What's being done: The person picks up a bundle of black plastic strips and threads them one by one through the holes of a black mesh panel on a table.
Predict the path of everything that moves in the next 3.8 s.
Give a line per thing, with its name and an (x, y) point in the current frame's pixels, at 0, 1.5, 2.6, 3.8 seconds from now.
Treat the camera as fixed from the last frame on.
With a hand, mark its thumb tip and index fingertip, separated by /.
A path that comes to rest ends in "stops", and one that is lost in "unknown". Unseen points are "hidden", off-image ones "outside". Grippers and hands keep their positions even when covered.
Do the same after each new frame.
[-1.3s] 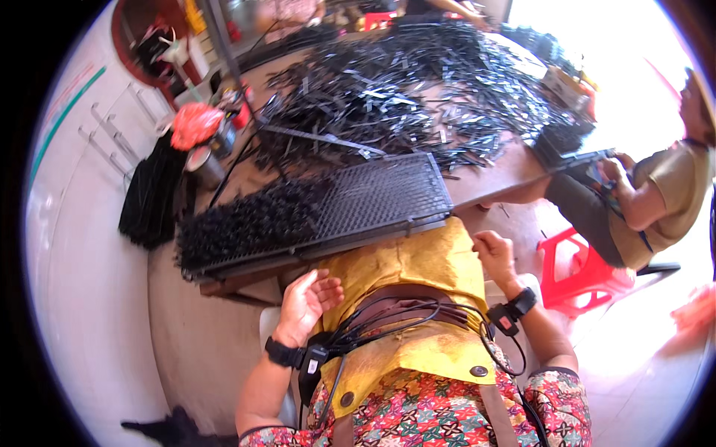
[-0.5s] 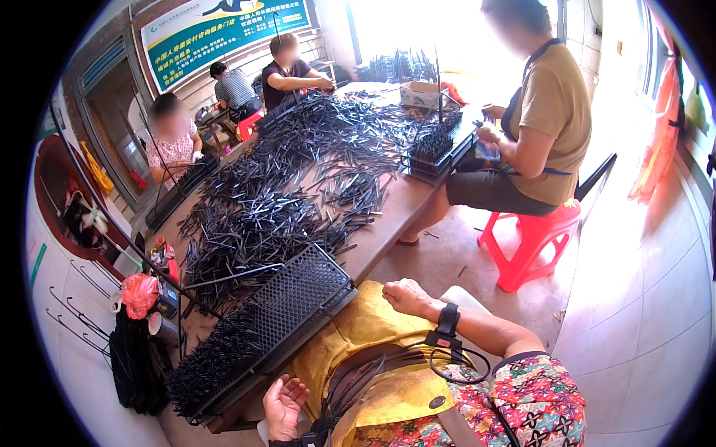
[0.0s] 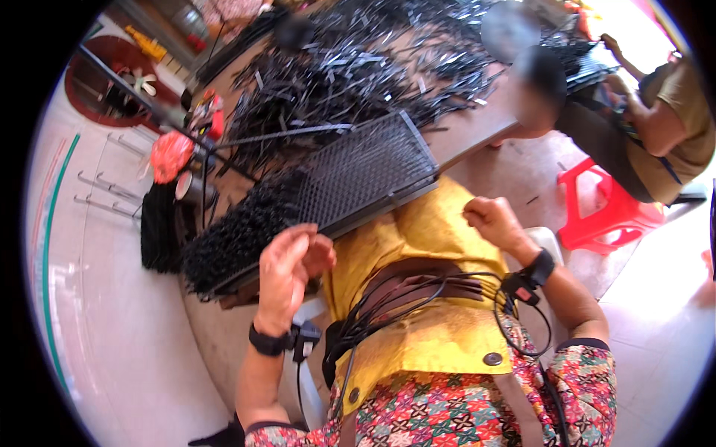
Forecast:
left hand: (303, 237)/(316, 228) (410, 133)/(425, 94) (398, 128)/(402, 83) (390, 117)/(376, 79)
right hand: (464, 215)/(467, 213) (487, 220)/(487, 210) (483, 227)/(483, 216) (482, 234)/(482, 222)

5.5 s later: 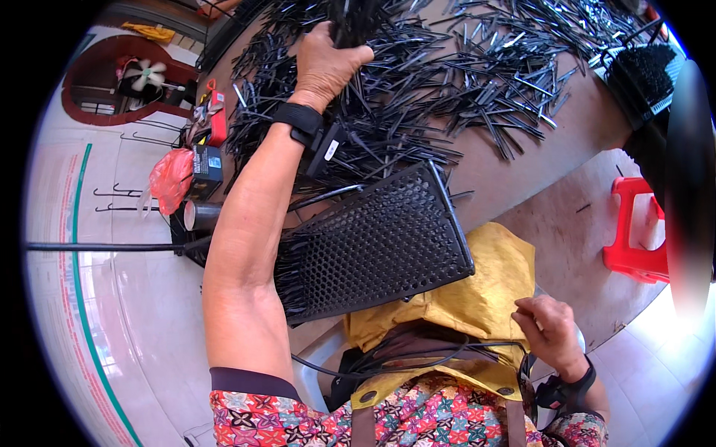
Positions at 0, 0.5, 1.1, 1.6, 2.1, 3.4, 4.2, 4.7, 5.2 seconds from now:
bundle of black plastic strips: (354, 20) (279, 45) (347, 73) (339, 78) (366, 80) (366, 314) (356, 341) (350, 351) (354, 342)
black plastic strip: hidden hidden hidden hidden hidden hidden (395, 310) (386, 232) (379, 265)
black plastic strip: hidden hidden hidden hidden hidden hidden (394, 301) (379, 224) (368, 250)
left hand: (368, 51)/(354, 36) (261, 20)/(264, 16) (325, 41)/(329, 38) (311, 51)/(312, 54) (369, 56)/(373, 55) (376, 317)/(388, 296) (361, 347)/(370, 323) (355, 358)/(370, 338) (361, 353)/(376, 331)
right hand: (518, 316)/(523, 306) (511, 109)/(508, 109) (370, 117)/(368, 79) (455, 98)/(458, 105) (389, 68)/(389, 64) (421, 313)/(405, 287) (390, 307)/(386, 280) (383, 208)/(379, 196) (382, 238)/(375, 220)

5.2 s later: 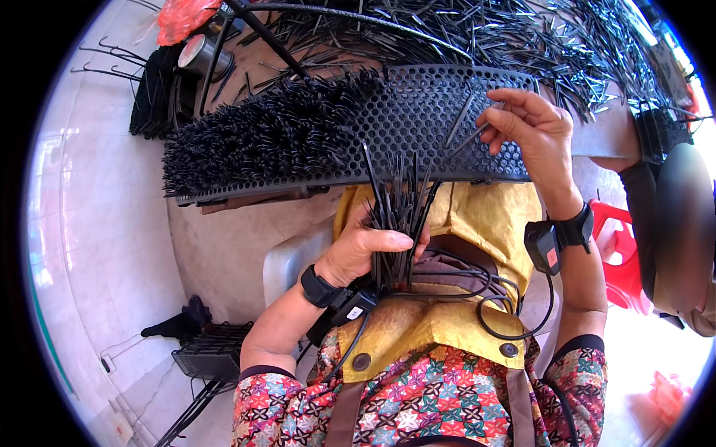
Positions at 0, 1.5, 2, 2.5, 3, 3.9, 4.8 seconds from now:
black plastic strip: (459, 120) (459, 120) (443, 159) (423, 174) (427, 181) (445, 61) hidden
left hand: (409, 241)/(424, 220) (417, 247)/(429, 211) (408, 234)/(420, 197) (409, 226)/(419, 196) (414, 230)/(418, 197) (413, 236)/(417, 193) (402, 244)/(416, 194)
right hand: (492, 112)/(486, 95) (467, 87)/(494, 82) (452, 119)/(453, 95) (423, 153)/(434, 126) (431, 153)/(428, 139) (475, 45)/(474, 24) (426, 172)/(423, 164)

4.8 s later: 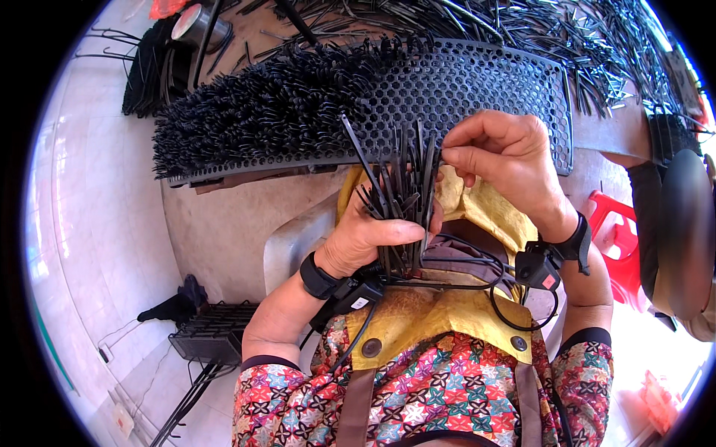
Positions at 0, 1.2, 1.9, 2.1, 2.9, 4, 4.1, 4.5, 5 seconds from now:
bundle of black plastic strips: (403, 210) (406, 204) (407, 205) (406, 204) (403, 207) (410, 208) (410, 212) (414, 218) (418, 213)
black plastic strip: hidden (461, 66) (419, 46) hidden hidden hidden hidden hidden hidden
left hand: (421, 233)/(435, 179) (426, 220)/(435, 184) (426, 224)/(433, 187) (423, 223)/(433, 190) (420, 223)/(434, 181) (429, 228)/(444, 189) (429, 234)/(442, 189) (433, 245)/(449, 199) (434, 242)/(448, 200)
right hand: (449, 155)/(446, 146) (467, 54)/(465, 18) (433, 39)/(424, 18) (428, 60)/(419, 39) (505, 23)/(510, 8) (426, 122)/(422, 91) (424, 140)/(416, 106) (437, 164)/(422, 140) (452, 135)/(445, 128)

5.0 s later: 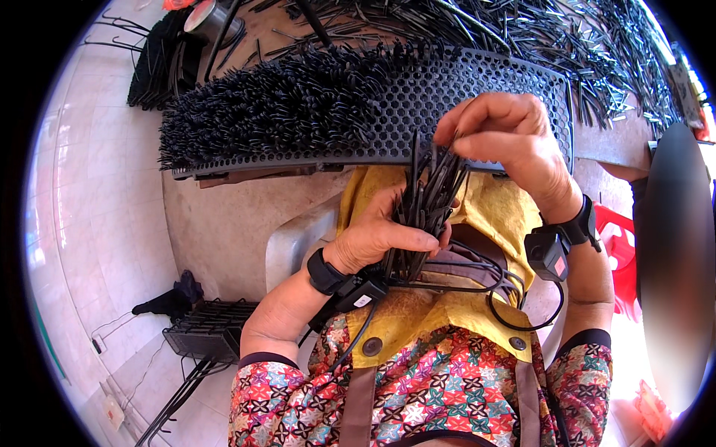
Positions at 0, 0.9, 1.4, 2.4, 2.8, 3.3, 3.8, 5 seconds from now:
black plastic strip: (445, 165) (458, 54) hidden hidden hidden hidden hidden hidden
black plastic strip: hidden hidden hidden (473, 58) (457, 47) hidden hidden hidden
right hand: (459, 139)/(453, 132) (481, 47)/(484, 36) (455, 57)/(455, 38) (515, 53)/(510, 45) (487, 47)/(485, 39) (447, 62)/(444, 47) (449, 58)/(453, 56) (492, 57)/(491, 48)

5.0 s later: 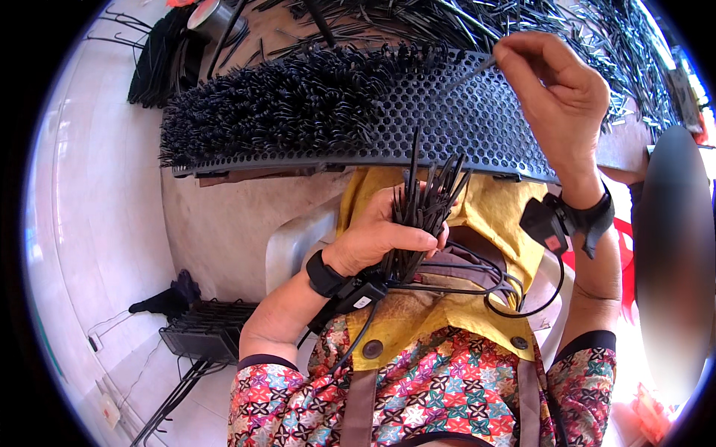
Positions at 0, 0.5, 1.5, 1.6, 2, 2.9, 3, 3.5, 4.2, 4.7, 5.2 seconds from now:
bundle of black plastic strips: (420, 219) (420, 220) (410, 225) stops
small bunch of black plastic strips: hidden hidden (456, 175) (468, 156) (486, 130) stops
black plastic strip: hidden hidden hidden hidden (508, 120) (526, 95) (514, 71) (473, 59) hidden hidden hidden
black plastic strip: hidden hidden hidden (458, 133) (478, 90) (478, 90) (478, 90) (478, 90) (476, 67) (474, 49) hidden
right hand: (496, 59)/(496, 50) (431, 58)/(426, 45) (465, 139)/(465, 139) (487, 111)/(487, 109) (527, 91)/(540, 73) (551, 96)/(562, 78) (545, 67)/(552, 50) (489, 49)/(492, 29) (477, 87)/(464, 60) (495, 47)/(503, 26) (476, 64)/(468, 47)

